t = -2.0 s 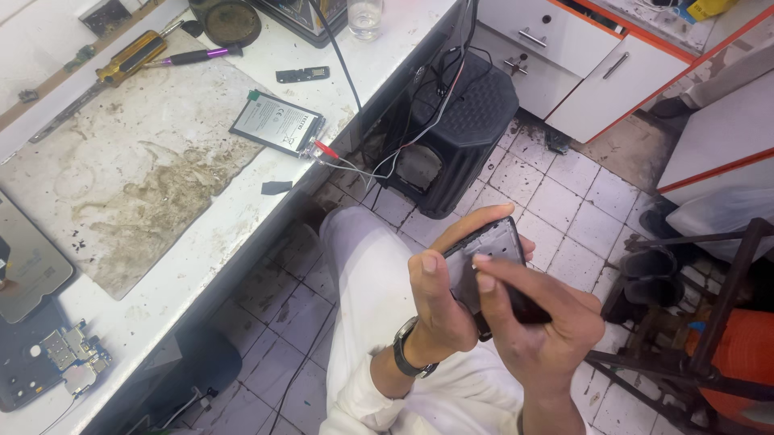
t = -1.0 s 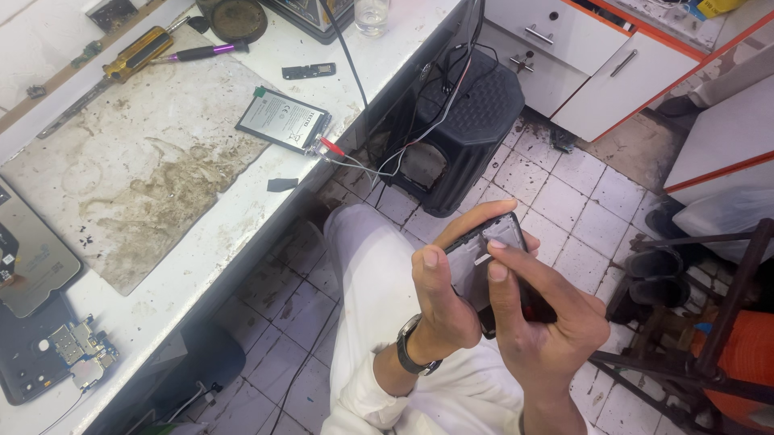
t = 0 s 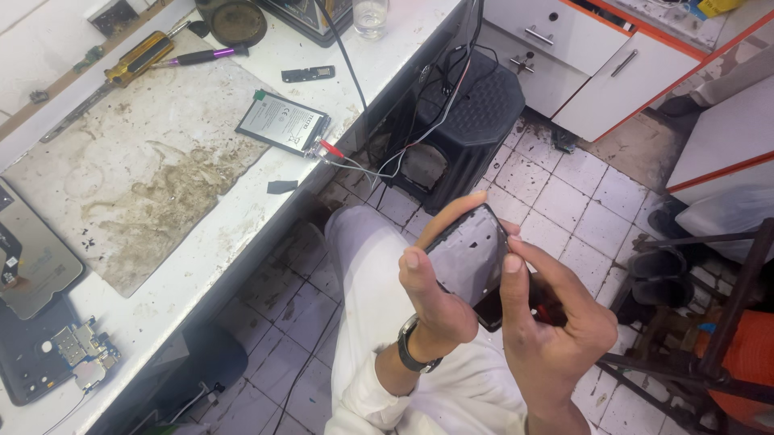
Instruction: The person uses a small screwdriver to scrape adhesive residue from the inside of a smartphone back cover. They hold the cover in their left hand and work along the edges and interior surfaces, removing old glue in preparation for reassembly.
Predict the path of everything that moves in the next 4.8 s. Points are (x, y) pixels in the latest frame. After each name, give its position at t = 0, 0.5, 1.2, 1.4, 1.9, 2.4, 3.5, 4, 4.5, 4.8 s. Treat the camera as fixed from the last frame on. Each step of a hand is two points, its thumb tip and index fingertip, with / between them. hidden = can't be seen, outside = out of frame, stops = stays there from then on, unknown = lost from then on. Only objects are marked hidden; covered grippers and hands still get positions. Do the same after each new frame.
black and silver phone cover: (472, 260) (458, 250) (469, 268) (437, 258) (467, 251) (480, 256) (445, 244) (469, 260) (472, 261) (478, 261)
small black and orange screwdriver: (542, 297) (529, 290) (526, 277) (511, 302) (520, 283) (532, 276) (520, 291) (526, 272) (528, 277) (537, 268)
left hand: (404, 241)/(482, 194) (396, 240)/(464, 190) (410, 243)/(480, 197) (358, 255)/(427, 187) (404, 237)/(460, 189) (438, 229)/(483, 197) (373, 239)/(432, 181) (420, 231)/(476, 199) (430, 231)/(490, 201) (425, 236)/(488, 197)
right hand: (512, 256)/(523, 242) (498, 248)/(510, 234) (497, 238)/(511, 223) (481, 265)/(491, 244) (492, 252)/(505, 232) (506, 245)/(519, 225) (489, 257)/(499, 237) (496, 232)/(511, 218) (499, 237)/(514, 223) (515, 229)/(528, 216)

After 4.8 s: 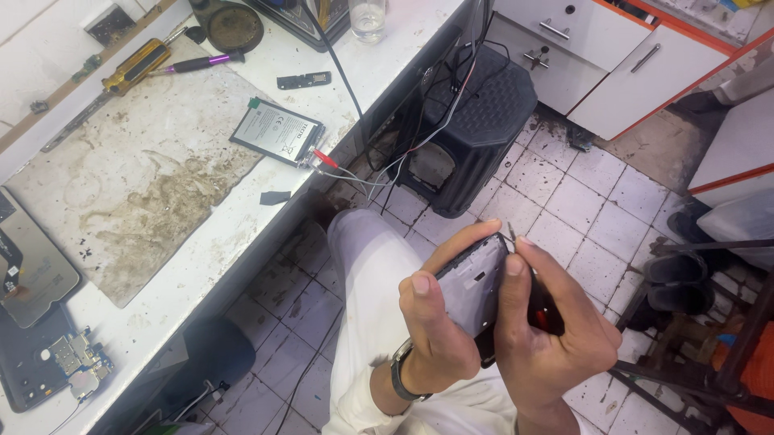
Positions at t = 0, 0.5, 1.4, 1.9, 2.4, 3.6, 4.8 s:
black and silver phone cover: (474, 292) (486, 315) (480, 320) (482, 327) (484, 326) (475, 321) (484, 329)
small black and orange screwdriver: (538, 297) (554, 271) (583, 274) (550, 319) (550, 317) (580, 297) (551, 326)
left hand: (417, 266)/(488, 222) (442, 260)/(503, 231) (422, 250)/(524, 237) (423, 255)/(522, 248) (429, 260)/(521, 253) (426, 247)/(515, 246) (423, 255)/(518, 251)
right hand: (516, 254)/(530, 242) (506, 243)/(526, 225) (577, 264)/(572, 244) (530, 300)/(546, 290) (521, 287)/(541, 283) (540, 275)/(559, 261) (546, 292)/(550, 285)

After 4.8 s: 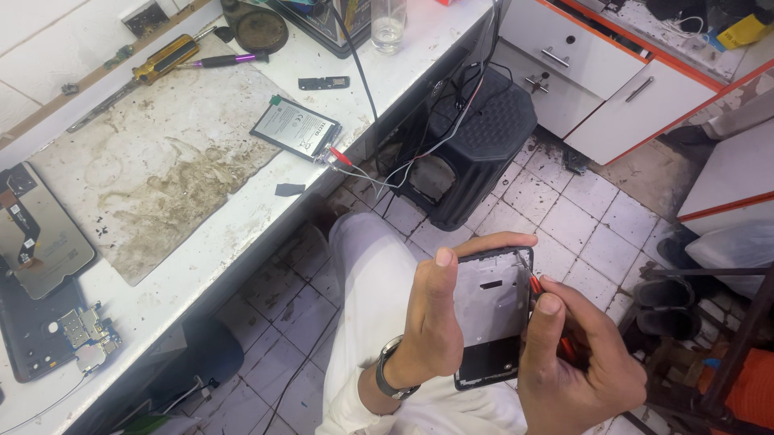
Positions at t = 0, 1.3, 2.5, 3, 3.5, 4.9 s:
black and silver phone cover: (492, 317) (492, 315) (490, 317) (492, 316) (407, 393) (391, 434)
small black and orange screwdriver: (554, 320) (556, 310) (555, 307) (554, 302) (490, 374) (469, 412)
left hand: (437, 243)/(526, 245) (437, 243)/(529, 246) (437, 245)/(529, 247) (437, 244)/(527, 246) (389, 317)/(446, 337) (369, 366)/(423, 377)
right hand: (551, 287)/(554, 281) (556, 287)/(555, 282) (560, 284)/(554, 281) (560, 283)/(552, 279) (459, 355)/(454, 337) (440, 390)/(439, 372)

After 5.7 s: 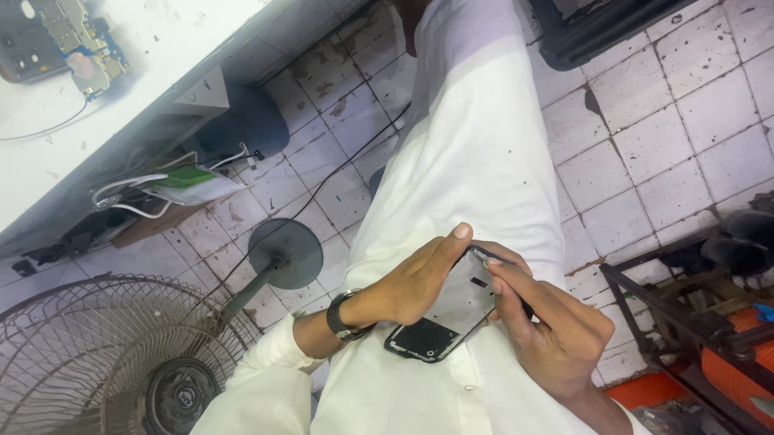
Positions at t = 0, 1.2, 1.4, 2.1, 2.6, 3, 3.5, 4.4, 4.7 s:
small black and orange screwdriver: (524, 302) (523, 302) (515, 312) (517, 308) (522, 308) (502, 312) (537, 294) (530, 304) (531, 305)
left hand: (458, 230)/(475, 263) (454, 272)/(474, 233) (456, 270)/(474, 229) (462, 265)/(484, 229) (452, 274)/(468, 241) (453, 273)/(469, 237) (457, 277)/(477, 242) (451, 277)/(464, 245) (452, 278)/(464, 245)
right hand: (495, 281)/(501, 263) (497, 279)/(503, 263) (485, 289)/(487, 271) (486, 286)/(489, 269) (496, 277)/(505, 263) (474, 301)/(475, 282) (513, 266)/(520, 252) (504, 280)/(511, 266) (502, 279)/(505, 265)

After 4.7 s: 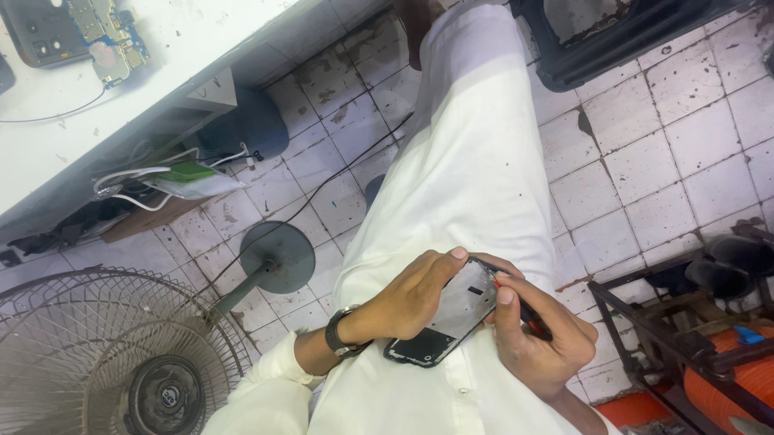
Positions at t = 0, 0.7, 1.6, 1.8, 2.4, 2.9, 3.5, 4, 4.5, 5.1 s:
black and silver phone cover: (449, 313) (451, 316) (451, 314) (447, 312) (441, 316) (439, 311) (415, 288) (439, 206) (463, 177) (468, 137)
small black and orange screwdriver: (527, 313) (513, 315) (522, 314) (494, 330) (488, 335) (458, 349) (484, 308) (566, 177) (580, 94) (549, 216)
left hand: (451, 284)/(464, 253) (453, 287)/(470, 249) (458, 277)/(475, 257) (453, 264)/(482, 273) (440, 256)/(487, 282) (439, 241)/(500, 272) (376, 212)/(448, 235) (320, 243)/(335, 178) (417, 131)/(501, 134) (434, 101)/(485, 113)
right hand: (501, 287)/(504, 274) (491, 301)/(492, 282) (496, 284)/(502, 271) (469, 310)/(470, 291) (464, 315)/(465, 296) (442, 335)/(439, 316) (454, 306)/(453, 276) (534, 174)/(527, 200) (550, 118)/(580, 63) (543, 199)/(531, 200)

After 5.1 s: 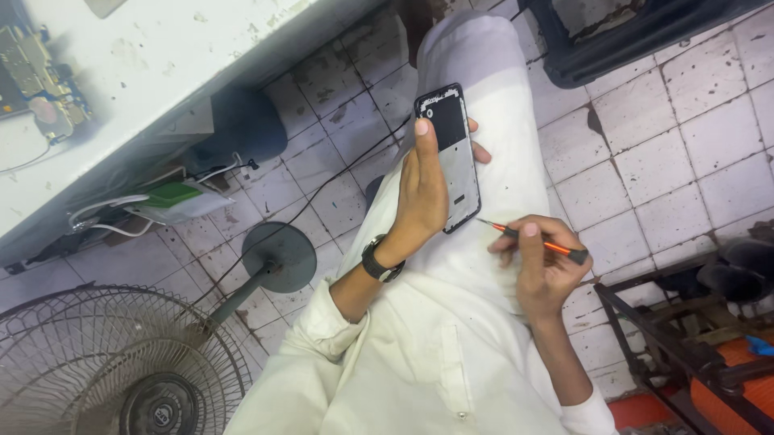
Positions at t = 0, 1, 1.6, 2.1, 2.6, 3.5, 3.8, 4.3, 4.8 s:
black and silver phone cover: (451, 160) (444, 155) (444, 168) (459, 201) (472, 231) (418, 208) stops
small black and orange screwdriver: (537, 240) (514, 253) (511, 274) (517, 295) (527, 279) (521, 315) (505, 342) (509, 321) (508, 323)
left hand: (413, 124)/(470, 132) (402, 107)/(475, 129) (389, 131)/(470, 142) (403, 165)/(493, 176) (455, 233)/(470, 180) (348, 202)/(454, 174) (342, 195)/(456, 175) (338, 195)/(457, 180) (342, 196)/(460, 184)
right hand: (531, 223)/(519, 222) (500, 223)/(498, 218) (494, 235)/(506, 230) (505, 250)/(519, 245) (515, 250)/(531, 242) (488, 268)/(503, 266) (489, 299)/(504, 292) (503, 287)/(518, 275) (502, 287)/(515, 276)

